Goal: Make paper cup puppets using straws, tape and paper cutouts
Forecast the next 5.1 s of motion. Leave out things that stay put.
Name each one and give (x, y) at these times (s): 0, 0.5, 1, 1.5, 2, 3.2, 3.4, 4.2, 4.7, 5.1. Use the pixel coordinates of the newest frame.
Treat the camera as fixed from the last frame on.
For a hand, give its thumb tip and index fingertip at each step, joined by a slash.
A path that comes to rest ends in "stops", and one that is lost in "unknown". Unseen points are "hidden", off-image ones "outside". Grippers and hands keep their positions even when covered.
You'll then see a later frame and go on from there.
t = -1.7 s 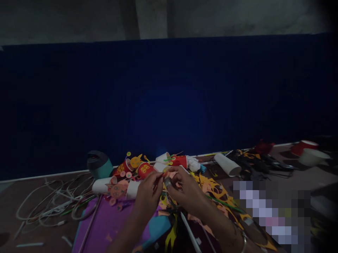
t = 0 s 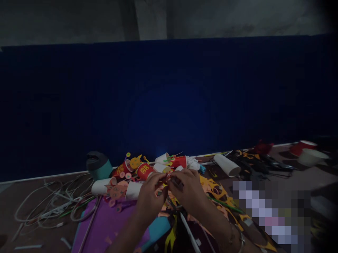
orange straw bundle: (163, 183) (164, 186) (159, 199) (156, 201) (158, 198) (162, 187) (161, 187) (154, 187) (150, 186) (149, 185)
clear tape roll: (174, 183) (175, 185) (174, 185) (173, 185) (174, 188) (172, 190) (171, 190) (172, 195) (159, 192) (157, 195)
left hand: (166, 184)/(168, 175) (165, 182)/(168, 180) (167, 182)/(165, 186) (167, 185)/(166, 188) (168, 185)/(167, 189) (169, 182)/(169, 180) (168, 181)/(169, 182) (161, 182)/(161, 187) (158, 186)/(157, 189) (156, 186)/(155, 188)
right hand: (171, 181)/(168, 178) (174, 185)/(169, 178) (172, 187)/(165, 178) (169, 187)/(167, 181) (171, 190)/(170, 190) (169, 192)/(169, 189) (167, 193)/(167, 189) (175, 209)/(177, 197) (185, 214)/(181, 211) (184, 213)/(181, 210)

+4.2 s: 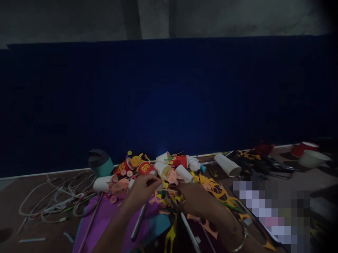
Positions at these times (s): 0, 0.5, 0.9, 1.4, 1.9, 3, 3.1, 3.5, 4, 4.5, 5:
orange straw bundle: (155, 185) (151, 183) (150, 183) (149, 176) (150, 173) (147, 176) (147, 177) (149, 182) (153, 186) (150, 182) (155, 186)
clear tape roll: (172, 193) (160, 190) (158, 193) (156, 184) (158, 182) (152, 185) (156, 187) (155, 195) (159, 201) (161, 204) (170, 212)
black-handled scissors: (184, 219) hidden hidden hidden hidden (173, 200) (175, 202) (176, 192) (171, 194) (174, 194) (174, 196)
left hand: (162, 180)/(162, 185) (159, 183)/(157, 187) (157, 184)/(156, 185) (154, 178)/(156, 178) (155, 174)/(155, 175) (153, 175)/(153, 176) (153, 177)/(154, 177) (153, 182)/(156, 183) (158, 188)/(161, 190) (157, 179)/(158, 180) (162, 176)/(161, 176)
right hand: (176, 207)/(177, 195) (186, 212)/(181, 208) (184, 211)/(181, 208) (182, 213)/(177, 211) (178, 219)/(176, 218) (189, 204)/(185, 204) (189, 203)/(185, 204) (189, 196)/(178, 186) (179, 199)/(173, 196) (183, 199)/(177, 193) (174, 194)/(173, 189)

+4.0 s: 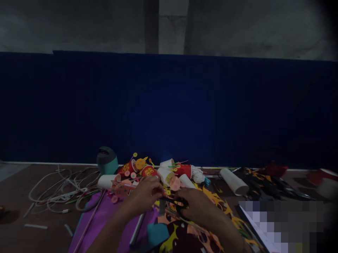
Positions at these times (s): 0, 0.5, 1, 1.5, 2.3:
orange straw bundle: (157, 190) (154, 186) (160, 190) (162, 191) (172, 187)
clear tape roll: (162, 207) (164, 210) (172, 219) stops
black-handled scissors: (174, 201) (176, 202) (176, 205) (180, 217) (180, 217)
left hand: (162, 193)/(164, 195) (162, 184)/(163, 185) (168, 181)/(166, 181) (169, 183)/(165, 175) (176, 190)/(175, 199)
right hand: (182, 208)/(176, 204) (186, 209)/(180, 202) (176, 203)/(176, 198) (170, 191)/(167, 183) (174, 186)/(175, 187)

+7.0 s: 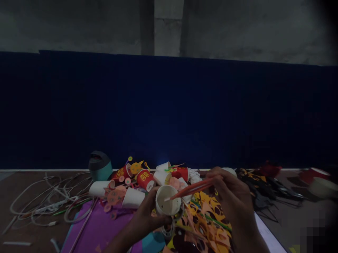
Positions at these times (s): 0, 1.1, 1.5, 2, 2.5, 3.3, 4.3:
orange straw bundle: (191, 189) (179, 199) (177, 200) (169, 202) (170, 201) (167, 198) (168, 188)
white paper cup with holes: (167, 202) (170, 208) (170, 208) (165, 205) (164, 203) (162, 201) (164, 198)
left hand: (172, 222)/(168, 191) (173, 229)/(171, 195) (173, 230)/(172, 195) (172, 222)/(168, 195) (170, 219)/(167, 195) (170, 216)/(166, 192) (170, 214)/(171, 193)
right hand: (212, 177)/(207, 175) (184, 194)/(180, 195) (178, 196)/(174, 198) (171, 201)/(167, 201) (178, 201)/(170, 198) (174, 200)/(172, 209) (186, 188)/(185, 180)

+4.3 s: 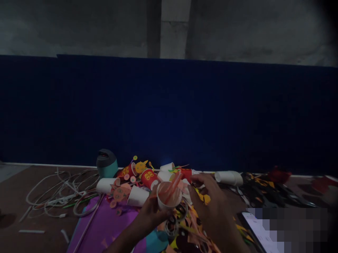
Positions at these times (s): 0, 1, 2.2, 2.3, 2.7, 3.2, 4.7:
orange straw bundle: (173, 187) (171, 192) (171, 192) (172, 192) (173, 194) (171, 191) (172, 187)
white paper cup with holes: (168, 197) (168, 202) (166, 204) (167, 204) (165, 204) (167, 202) (174, 203)
left hand: (174, 212)/(176, 192) (173, 215)/(174, 199) (171, 221)/(174, 191) (171, 221)/(173, 189) (170, 220)/(172, 188) (172, 214)/(173, 195) (159, 187)/(162, 189)
right hand: (191, 187)/(189, 180) (177, 192)/(174, 197) (180, 198)/(170, 191) (178, 199)/(169, 194) (176, 199)/(168, 195) (176, 201)/(172, 185) (174, 197)/(171, 184)

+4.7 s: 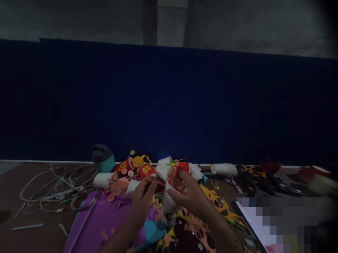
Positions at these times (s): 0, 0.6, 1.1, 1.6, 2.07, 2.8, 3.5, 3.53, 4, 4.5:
orange straw bundle: (170, 180) (169, 182) (159, 170) (167, 174) (172, 183) (161, 172) (168, 189) (169, 190) (166, 180) (165, 187)
white paper cup with holes: (172, 196) (171, 194) (163, 184) (164, 185) (172, 195) (163, 187) (169, 207) (170, 210) (166, 195) (167, 208)
left hand: (157, 180)/(160, 182) (174, 205)/(172, 183) (163, 190)/(161, 179) (163, 192)/(161, 173) (170, 207)/(171, 184) (152, 176)/(153, 165) (157, 185)/(165, 180) (158, 187)/(166, 183) (150, 177)/(159, 172) (152, 179)/(154, 189)
right hand: (171, 190)/(169, 178) (173, 177)/(172, 178) (176, 179)/(176, 186) (180, 174)/(177, 168) (172, 183)/(172, 184) (173, 187)/(173, 173) (178, 182)/(183, 195) (177, 186)/(182, 198) (177, 175)/(179, 184) (176, 178)/(176, 188)

